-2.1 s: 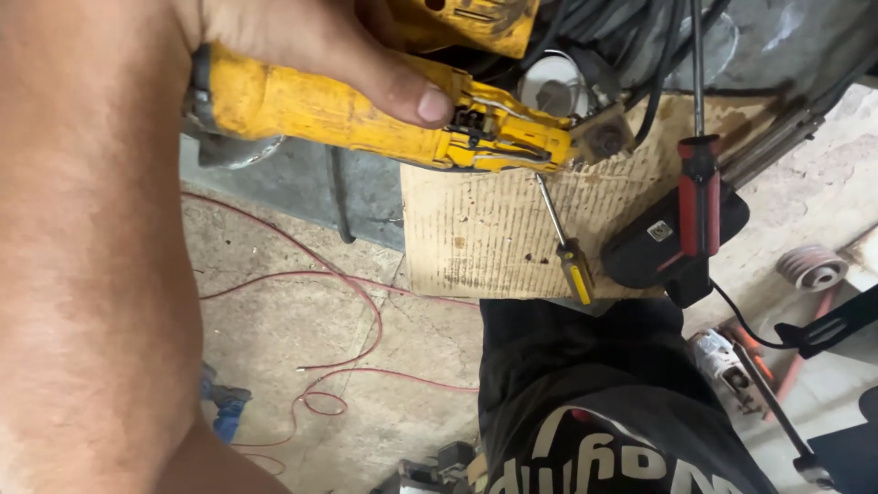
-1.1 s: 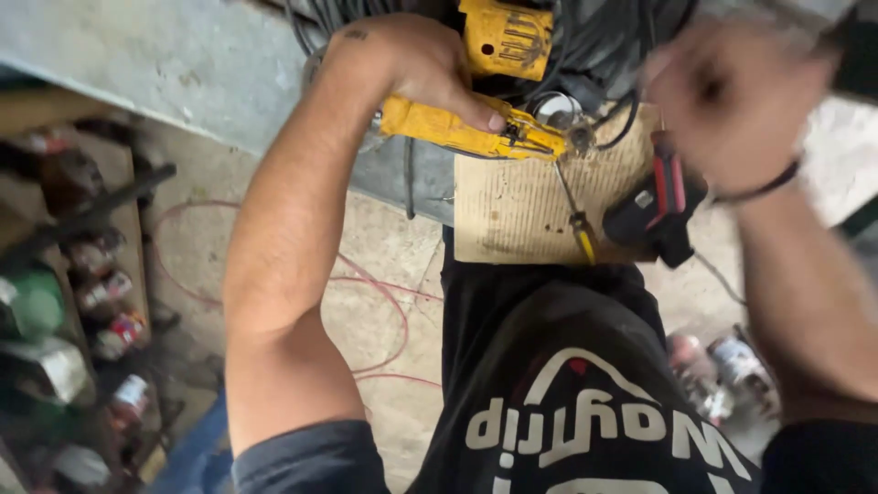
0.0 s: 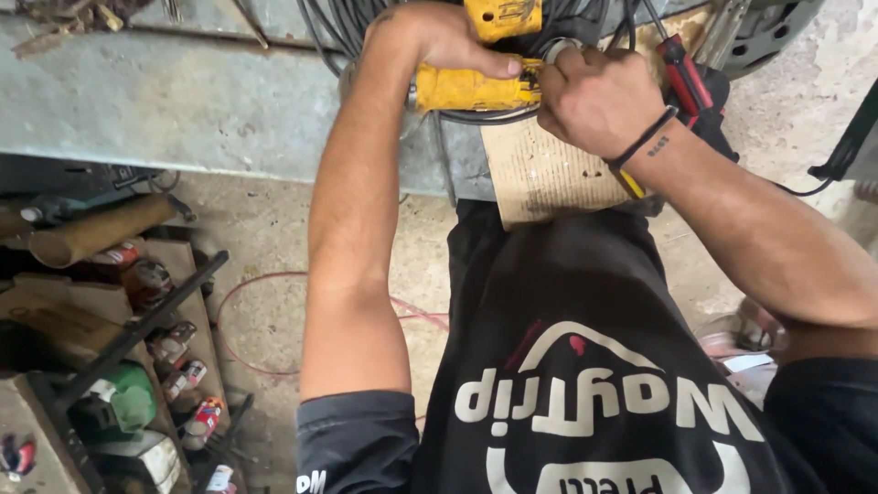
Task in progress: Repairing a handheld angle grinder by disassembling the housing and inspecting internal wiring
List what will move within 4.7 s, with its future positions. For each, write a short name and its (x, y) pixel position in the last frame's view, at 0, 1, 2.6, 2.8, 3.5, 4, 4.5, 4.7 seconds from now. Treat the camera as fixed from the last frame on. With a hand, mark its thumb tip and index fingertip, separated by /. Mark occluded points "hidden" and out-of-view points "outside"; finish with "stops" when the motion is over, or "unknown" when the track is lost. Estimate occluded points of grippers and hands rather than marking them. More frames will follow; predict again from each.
left hand: (519, 71)/(486, 57) (517, 74)/(473, 41) (519, 79)/(474, 51) (518, 80)/(485, 58) (518, 84)/(484, 67) (535, 114)/(537, 57) stops
right hand: (547, 99)/(566, 88) (544, 104)/(562, 94) (553, 111)/(551, 106) (558, 106)/(567, 99) (563, 102)/(578, 104) (555, 106)/(576, 112) (568, 107)/(587, 103) (567, 108)/(592, 100)

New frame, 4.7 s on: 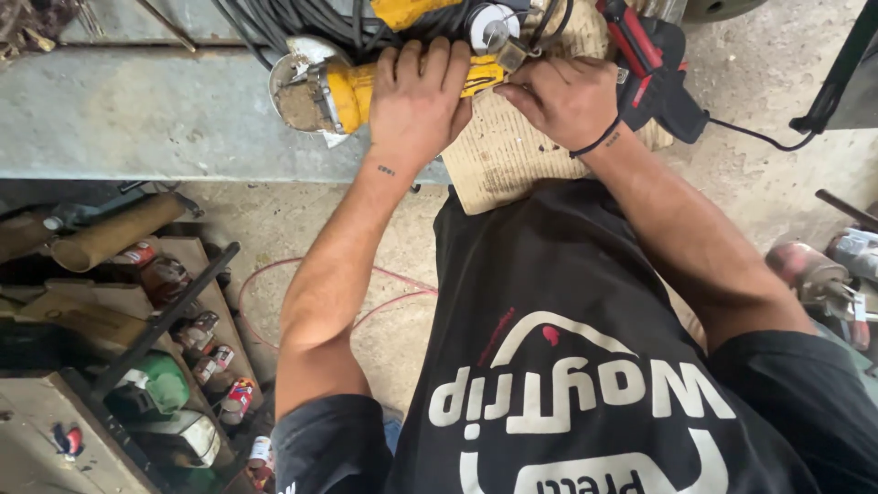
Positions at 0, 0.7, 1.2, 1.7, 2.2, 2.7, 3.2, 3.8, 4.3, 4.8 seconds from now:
yellow angle grinder: (387, 88) (390, 99) (387, 111) (380, 114) (392, 125) (395, 134) (399, 147) (393, 161) stops
small black grinder switch: (512, 55) (510, 79) (514, 88) (517, 98) (520, 110) (516, 128) (510, 129) (508, 121) stops
left hand: (465, 99)/(459, 43) (466, 88)/(461, 63) (464, 89)/(463, 87) (455, 90)/(457, 86) (455, 96)/(462, 93) (473, 116)/(476, 110) (469, 130)/(478, 119) (476, 132)/(475, 116) (489, 140)/(478, 118) (484, 131)/(478, 112)
right hand: (495, 89)/(523, 77) (499, 102)/(516, 99) (506, 113)/(514, 122) (505, 120)/(516, 124) (503, 123)/(512, 121) (494, 135)/(500, 134) (496, 134)/(497, 114) (490, 138)/(497, 108) (489, 131)/(495, 111) (489, 135)/(495, 121)

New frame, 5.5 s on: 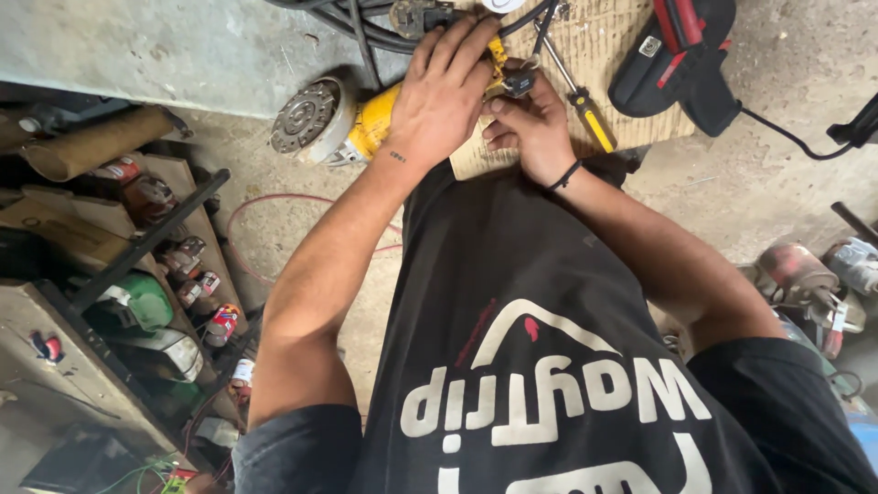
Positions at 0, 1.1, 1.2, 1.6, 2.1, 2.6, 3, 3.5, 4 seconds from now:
right hand: (490, 104)/(501, 71) (492, 99)/(503, 68) (490, 97)/(501, 68) (489, 91)/(502, 68) (494, 93)/(501, 75) (504, 87)/(508, 74) (500, 97)/(520, 67) (510, 94)/(516, 63) (513, 88)/(525, 56)

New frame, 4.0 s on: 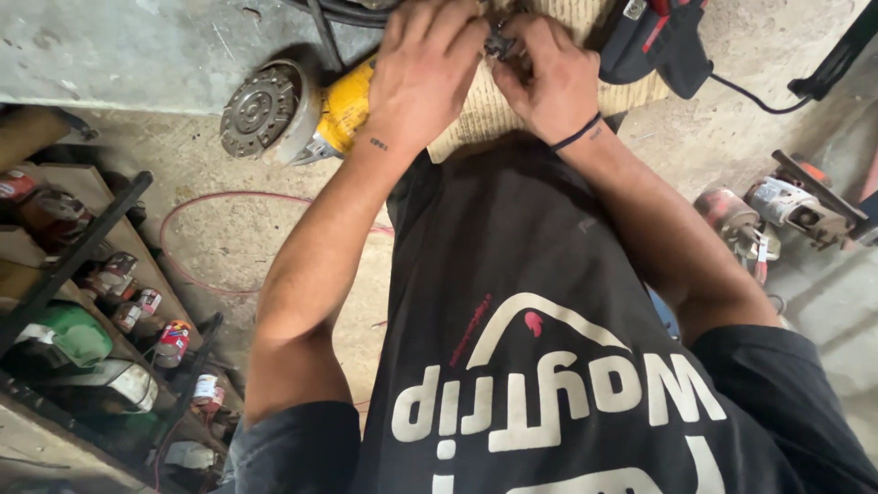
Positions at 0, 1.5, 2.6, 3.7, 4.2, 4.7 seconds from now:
yellow angle grinder: (354, 102) (365, 118) stops
small black grinder switch: (501, 45) (490, 64) hidden hidden hidden hidden
left hand: (471, 54)/(479, 36) (504, 81)/(490, 110) (481, 145)/(469, 126) (363, 340)/(367, 333) (261, 364)/(264, 356) (317, 336)/(323, 329)
right hand: (497, 61)/(509, 26) (514, 41)/(512, 44) (467, 153)/(479, 141) (278, 316)/(276, 307) (19, 395)/(8, 386) outside/(1, 459)

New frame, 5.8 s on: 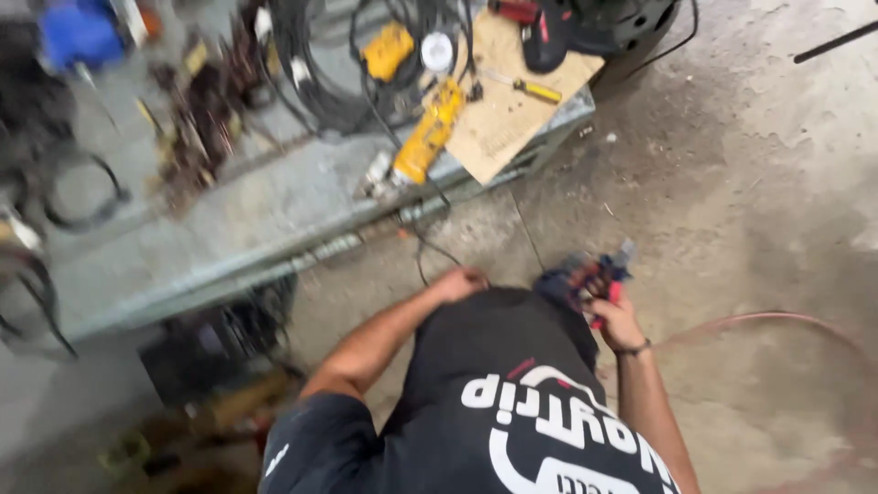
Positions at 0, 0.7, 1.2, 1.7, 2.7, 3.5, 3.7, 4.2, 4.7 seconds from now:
red and blue cutting pliers: (606, 279) (588, 168) (496, 59) (478, 61) (487, 69) (500, 53) (497, 54) (526, 71) (554, 53)
short white wire piece: hidden hidden hidden hidden hidden hidden hidden (467, 78) (491, 59)
left hand: (491, 280)/(489, 276) (507, 177)/(495, 161) (500, 107)/(480, 103) (481, 86)/(480, 92) (473, 87)/(476, 102) (474, 84)/(473, 107) (471, 83)/(473, 107) (465, 87)/(470, 84) (494, 55)/(491, 59)
right hand: (581, 308)/(582, 276) (601, 197)/(591, 171) (525, 45)/(515, 36) (488, 34)/(469, 37) (516, 60)/(494, 51) (536, 58)/(513, 77) (531, 62)/(517, 76) (555, 80)/(526, 76) (559, 54)/(547, 48)

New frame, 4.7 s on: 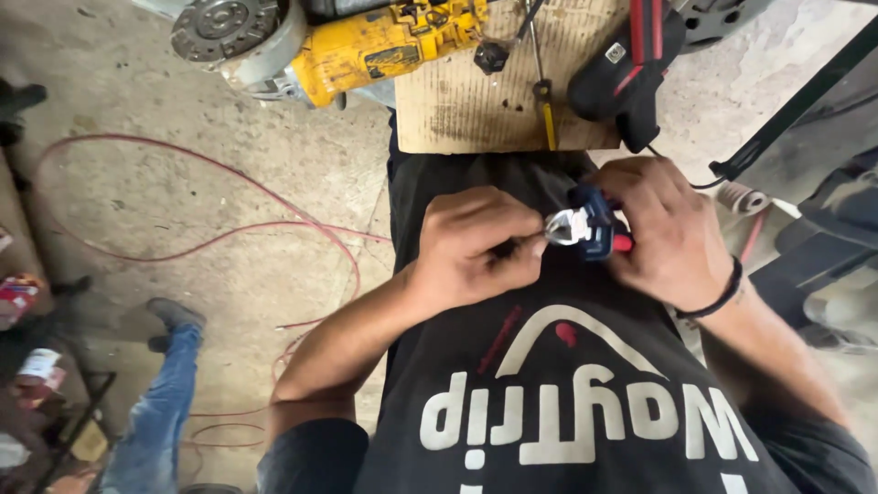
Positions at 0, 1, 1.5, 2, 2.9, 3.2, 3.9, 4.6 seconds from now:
red and blue cutting pliers: (597, 228) (597, 215) (601, 238) (616, 258) (638, 282) (637, 281) (639, 288) (627, 269)
short white wire piece: (543, 235) (550, 251) (565, 258) (576, 284) (573, 303) (571, 302) (572, 305) (570, 295)
left hand: (549, 237)/(543, 235) (545, 252)/(546, 263) (556, 259)/(561, 273) (579, 288)/(575, 297) (573, 309)/(574, 307) (568, 305)/(565, 307) (568, 311)/(569, 305) (558, 300)/(567, 297)
right hand: (599, 222)/(602, 191) (588, 233)/(592, 175) (579, 226)/(594, 178) (617, 232)/(626, 201) (669, 215)/(656, 216) (707, 218)/(655, 216) (704, 233)/(659, 223) (656, 264)/(641, 235)

